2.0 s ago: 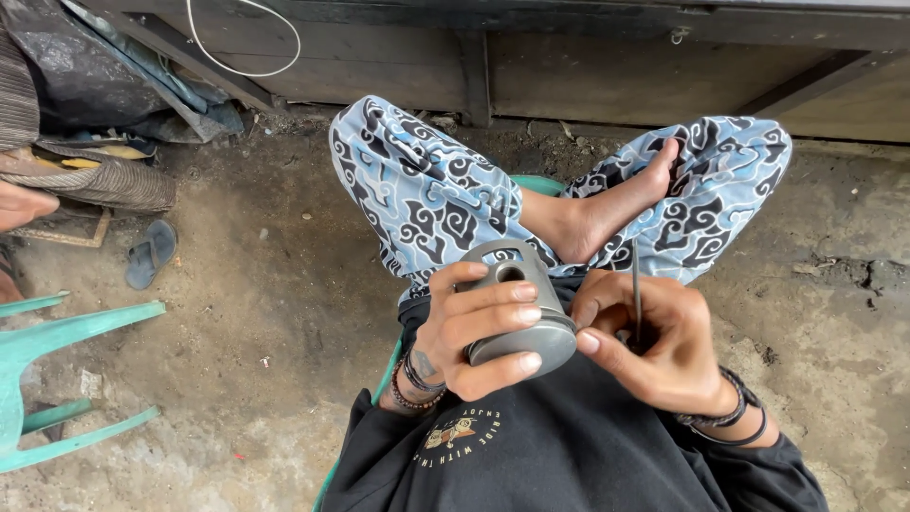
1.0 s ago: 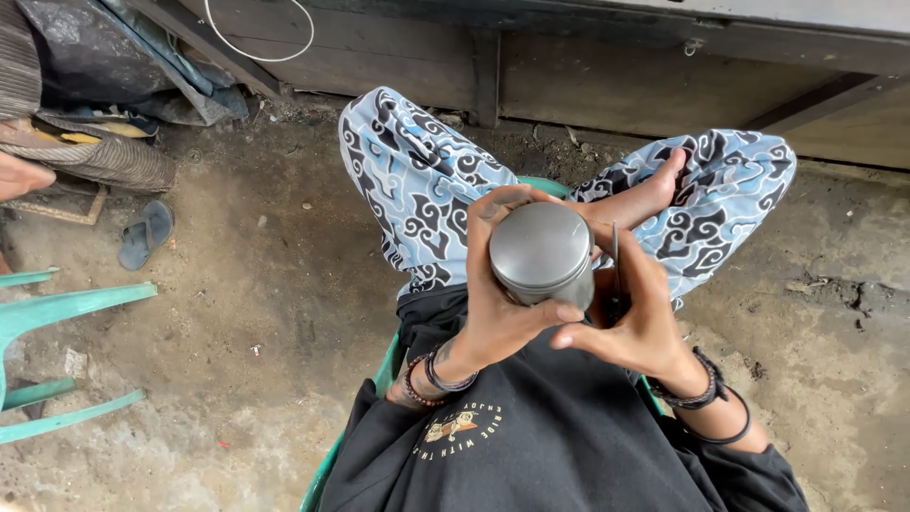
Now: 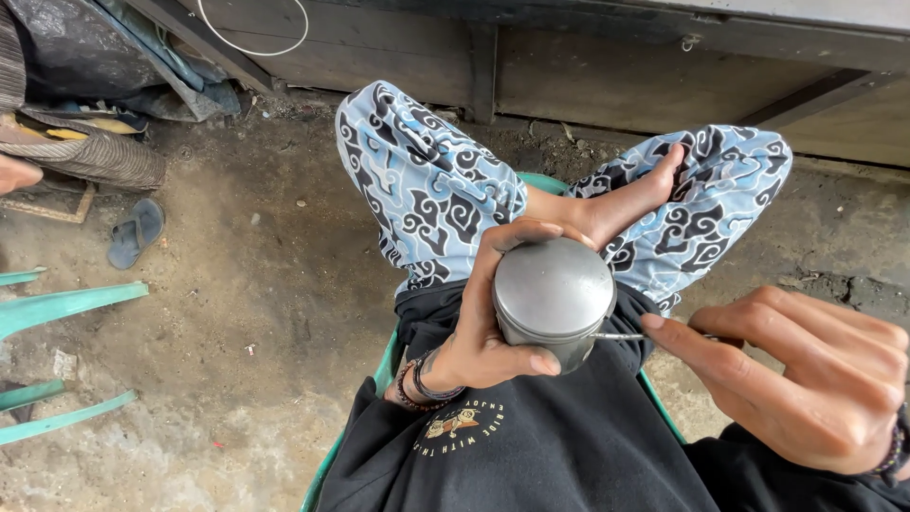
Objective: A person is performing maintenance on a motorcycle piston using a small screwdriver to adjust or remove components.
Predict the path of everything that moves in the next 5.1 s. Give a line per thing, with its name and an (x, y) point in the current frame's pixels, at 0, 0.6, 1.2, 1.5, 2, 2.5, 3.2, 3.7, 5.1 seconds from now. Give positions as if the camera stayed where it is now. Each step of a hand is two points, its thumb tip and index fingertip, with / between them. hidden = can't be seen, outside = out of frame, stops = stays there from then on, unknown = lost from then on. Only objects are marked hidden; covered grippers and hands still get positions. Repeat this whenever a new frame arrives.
gray metal piston: (553, 300) (555, 301) (573, 297) (566, 310) (547, 328) (543, 335) (563, 347) (555, 376) (575, 324)
screwdriver with blue and amber handle: (697, 338) (667, 333) (709, 355) (658, 361) (643, 357) (623, 368) (636, 362) (633, 356) (637, 330)
thin metal piston ring: hidden hidden hidden hidden (606, 325) (603, 331) (622, 342) (614, 372) (584, 321)
left hand: (551, 366)/(549, 234) (574, 355)/(563, 241) (573, 367)/(582, 226) (577, 394)/(578, 241) (590, 394)/(550, 272) (595, 392)/(547, 286) (598, 416)/(579, 291) (562, 444)/(574, 324) (583, 392)/(614, 260)
right hand: (690, 335)/(651, 317) (661, 335)/(639, 320) (690, 348)/(715, 342) (649, 361)/(666, 354) (623, 351)/(642, 349) (610, 365)/(616, 361) (629, 366)/(629, 354) (628, 357)/(632, 343) (636, 329)/(644, 326)

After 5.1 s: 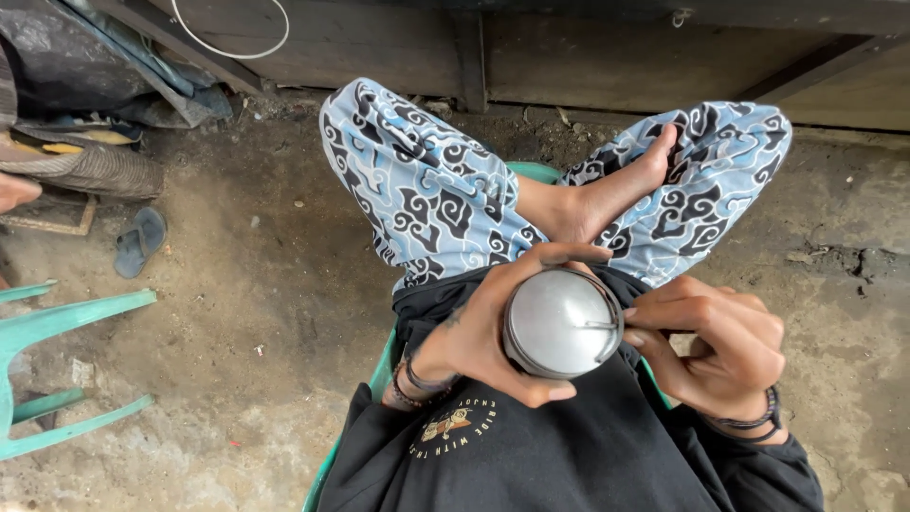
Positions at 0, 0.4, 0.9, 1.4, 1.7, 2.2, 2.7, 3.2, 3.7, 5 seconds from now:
gray metal piston: (560, 323) (559, 334) (538, 319) (555, 295) (544, 298) (506, 252) (530, 265) (533, 233) (510, 178) (431, 243)
screwdriver with blue and amber handle: (626, 326) (630, 320) (686, 276) (660, 254) (639, 260) (547, 238) (567, 263) (579, 282) outside (749, 143)
thin metal piston ring: (569, 320) (570, 326) (554, 306) (553, 298) (541, 305) (499, 256) (518, 299) (535, 297) outside outside
left hand: (570, 392)/(598, 256) (579, 389)/(582, 280) (560, 351)/(549, 261) (571, 278)/(525, 211) (552, 281)/(520, 201) (541, 285)/(464, 168) (551, 301)/(488, 164) (554, 283)/(560, 135) (515, 169)/(551, 108) (380, 203)/(486, 161)
right hand: (624, 326)/(633, 322) (618, 329)/(625, 316) (646, 321)/(630, 285) (584, 253)/(582, 246) (569, 260)/(570, 258) (519, 327)/(518, 205) (518, 355)/(529, 246) (533, 342)/(534, 261) outside (782, 83)/(764, 92)

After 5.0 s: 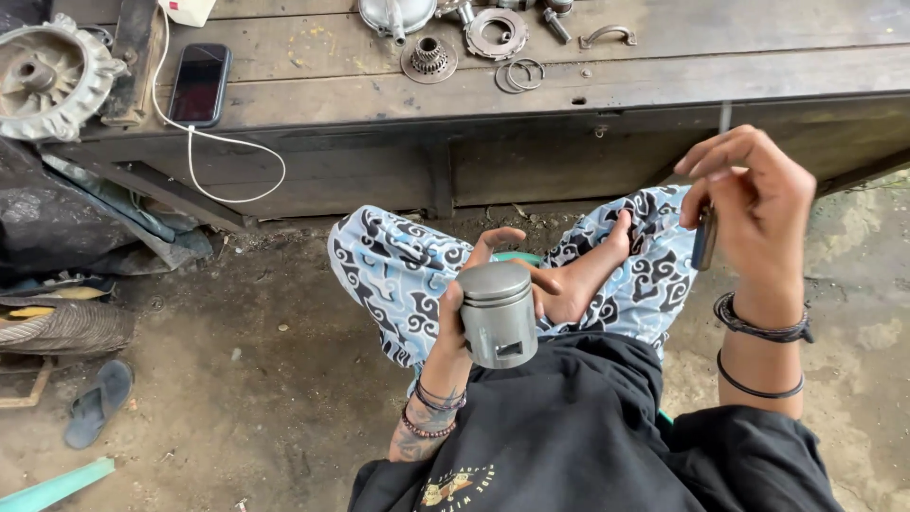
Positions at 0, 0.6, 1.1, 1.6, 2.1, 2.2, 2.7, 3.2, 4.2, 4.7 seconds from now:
gray metal piston: (498, 313) (542, 333) (580, 327) (619, 337) (600, 344) (597, 344) (596, 351) (589, 341) (604, 362) (599, 345)
screwdriver with blue and amber handle: (712, 199) (773, 236) (782, 366) (810, 400) (835, 346) (823, 370) (826, 407) (801, 429) (835, 396) (811, 429)
left hand: (460, 285)/(523, 243) (504, 302)/(567, 243) (543, 382)/(551, 266) (629, 409)/(605, 270) (595, 404)/(596, 284) (607, 398)/(597, 282) (612, 417)/(598, 297) (605, 404)/(592, 291) (620, 427)/(605, 311) (622, 414)/(606, 301)
right hand: (720, 160)/(712, 166) (732, 242)/(688, 243) (714, 367)/(629, 349) (727, 399)/(640, 367) (742, 355)/(659, 340) (730, 373)/(651, 354) (736, 408)/(656, 385) (707, 421)/(634, 396) (738, 396)/(658, 376) (708, 424)/(641, 399)

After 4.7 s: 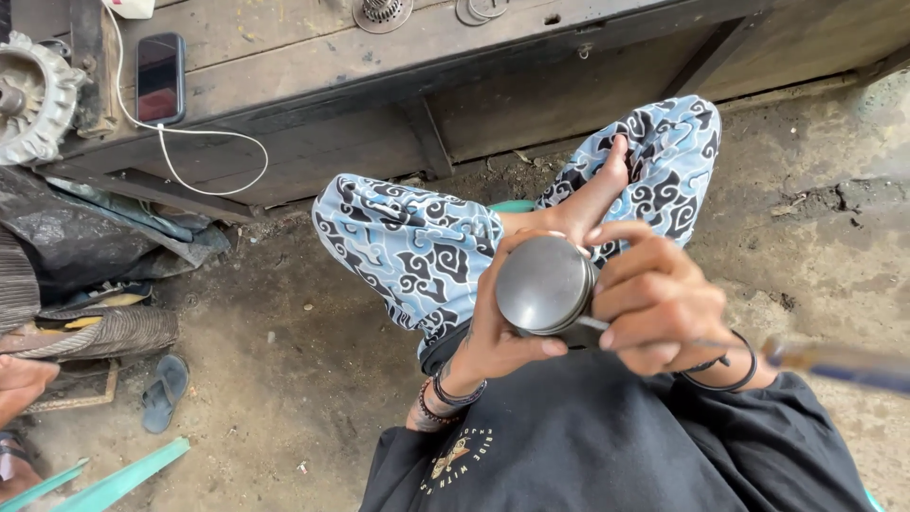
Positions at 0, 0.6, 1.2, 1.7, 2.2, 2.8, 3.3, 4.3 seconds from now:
gray metal piston: (549, 289) (545, 287) (539, 288) (538, 289) (540, 291) (539, 292) (532, 303) (535, 309)
screwdriver with blue and amber handle: (768, 350) (769, 357) (739, 406) (740, 400) (770, 308) (774, 308) (762, 346) (762, 393)
left hand: (574, 356)/(556, 241) (570, 365)/(530, 248) (571, 365)/(528, 249) (571, 368)/(529, 251) (556, 351)/(527, 249) (562, 363)/(522, 249) (553, 379)/(508, 257) (559, 381)/(510, 264)
right hand: (653, 358)/(596, 339) (621, 357)/(603, 337) (604, 365)/(583, 346) (611, 372)/(582, 346) (689, 310)/(630, 310) (652, 318)/(608, 318) (654, 346)/(607, 323) (637, 368)/(603, 350)

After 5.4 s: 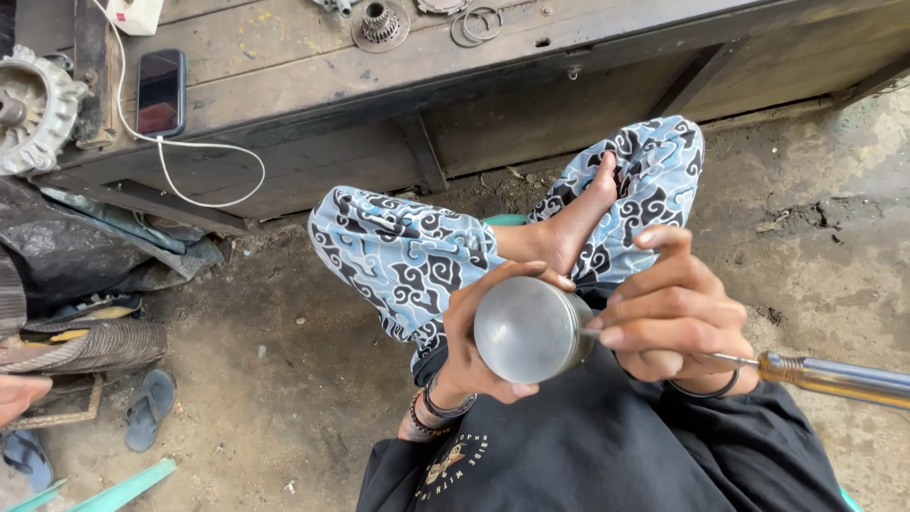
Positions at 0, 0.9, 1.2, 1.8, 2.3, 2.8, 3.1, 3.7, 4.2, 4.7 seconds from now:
gray metal piston: (530, 330) (519, 327) (519, 326) (522, 326) (501, 321) (505, 325) (506, 332) (502, 331) (511, 332) (503, 302)
screwdriver with blue and amber handle: (761, 364) (730, 391) (742, 374) (751, 370) (762, 289) (733, 358) (740, 352) (753, 262) (748, 284) (701, 286)
left hand: (534, 387)/(534, 266) (500, 376)/(511, 274) (490, 406)/(517, 277) (488, 394)/(523, 271) (467, 358)/(497, 263) (480, 409)/(502, 270) (487, 413)/(511, 275) (453, 403)/(508, 272) (536, 402)/(505, 281) (477, 341)/(517, 257)
right hand: (636, 354)/(608, 348) (629, 381)/(585, 364) (640, 370)/(576, 360) (645, 377)/(580, 357) (698, 273)/(648, 264) (643, 383)/(574, 362) (645, 375)/(573, 352) (691, 277)/(618, 274) (673, 316)/(605, 317) (632, 307)/(574, 308)

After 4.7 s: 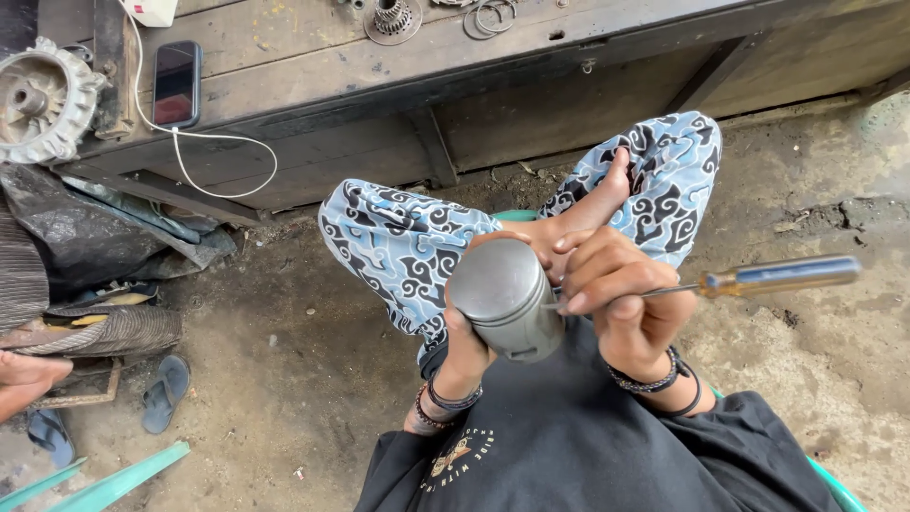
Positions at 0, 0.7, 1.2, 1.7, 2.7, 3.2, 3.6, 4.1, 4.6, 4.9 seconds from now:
gray metal piston: (506, 299) (522, 294) (577, 200) (551, 236) (551, 263) (566, 295) (559, 264) (549, 273) (556, 285) (532, 289)
screwdriver with blue and amber handle: (708, 286) (709, 258) (833, 247) (838, 288) (841, 308) (845, 320) (845, 270) (739, 299) (761, 287) (804, 289)
left hand: (478, 337)/(521, 253) (463, 251)/(568, 233) (517, 232)/(579, 197) (560, 287)/(591, 212) (596, 316)/(553, 228) (603, 360)/(592, 221) (590, 307)/(539, 216) (603, 327)/(520, 226) (591, 329)/(570, 263) (566, 324)/(542, 247)
right hand: (636, 305)/(578, 306) (618, 280)/(568, 266) (761, 235)/(702, 214) (755, 304)/(678, 275) (723, 339)/(645, 316) (721, 324)/(651, 316) (743, 287)/(666, 268) (658, 302)/(606, 279) (673, 310)/(611, 294) (704, 276)/(647, 255)

